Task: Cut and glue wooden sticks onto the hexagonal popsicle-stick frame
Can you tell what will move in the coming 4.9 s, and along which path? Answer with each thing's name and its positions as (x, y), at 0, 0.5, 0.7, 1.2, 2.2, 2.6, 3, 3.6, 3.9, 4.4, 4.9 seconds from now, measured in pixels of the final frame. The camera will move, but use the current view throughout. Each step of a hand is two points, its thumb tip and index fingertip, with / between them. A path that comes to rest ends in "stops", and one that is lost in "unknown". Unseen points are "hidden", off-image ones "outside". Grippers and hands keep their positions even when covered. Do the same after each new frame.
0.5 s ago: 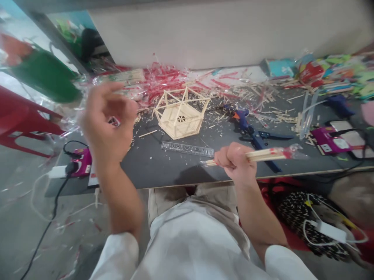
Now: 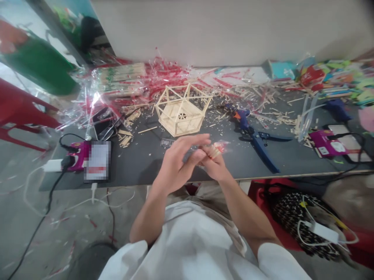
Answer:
bundle of wooden chopsticks: (213, 152) (217, 149) (213, 148) (216, 149) (212, 154) (221, 150) (225, 156) (282, 150) (268, 151) (200, 155) (186, 146)
clear and red plastic wrapper: (217, 149) (220, 146) (213, 148) (213, 153) hidden hidden hidden (221, 154) (136, 94) (105, 91) hidden
left hand: (204, 151)/(208, 142) (226, 151)/(221, 158) (218, 150)/(214, 158) (216, 153)/(214, 159) (227, 149)/(210, 162) (227, 151)/(218, 161) (223, 158)/(224, 160) (207, 155)/(200, 160) (138, 97)/(127, 110) (119, 95)/(97, 85) (182, 157)/(179, 165)
right hand: (196, 153)/(202, 163) (200, 153)/(197, 156) (196, 155)/(193, 156) (200, 156)/(195, 159) unknown

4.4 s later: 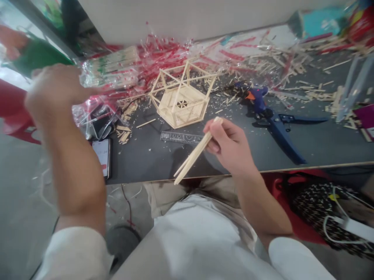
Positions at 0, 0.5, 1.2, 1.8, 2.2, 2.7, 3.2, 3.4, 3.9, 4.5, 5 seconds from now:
bundle of wooden chopsticks: (197, 152) (184, 140) (162, 138) (144, 118) (139, 129) stops
single wooden chopstick: hidden hidden (189, 144) (235, 132) (244, 123) stops
left hand: (106, 87)/(81, 79) (181, 153)/(179, 161) (160, 151)/(159, 160) (153, 131)/(151, 125) (177, 124)/(175, 126) (176, 125)/(174, 128) (176, 125)/(174, 127) (176, 125)/(175, 127) (176, 125)/(174, 127) (176, 125)/(173, 120) (168, 117)/(169, 112)
right hand: (214, 120)/(207, 134) (182, 130)/(182, 139) (214, 125)/(209, 132) (261, 130)/(266, 132) (268, 133)/(269, 134) (217, 130)/(212, 127) (197, 120)/(196, 123) (207, 123)/(206, 125) (270, 204)/(272, 207) (253, 189)/(255, 195) (205, 147)/(205, 136)

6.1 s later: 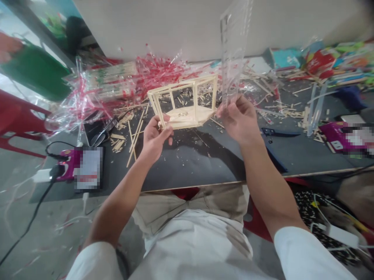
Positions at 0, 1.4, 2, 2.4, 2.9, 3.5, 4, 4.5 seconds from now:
hexagonal wooden stick frame: (183, 105) (179, 106) (175, 107) (176, 106) (183, 107) stops
clear plastic ruler: (235, 51) (207, 116) (204, 115) (207, 119) (208, 121) stops
left hand: (173, 127)/(167, 121) (167, 119)/(173, 121) (172, 124)/(169, 123) (171, 124)/(169, 123) (176, 130)/(173, 122) (175, 129)/(172, 121) stops
right hand: (228, 107)/(229, 110) (211, 116)/(213, 116) (211, 117)/(215, 114) (206, 129)/(207, 113) (208, 114)/(214, 117) (202, 119)/(211, 118) stops

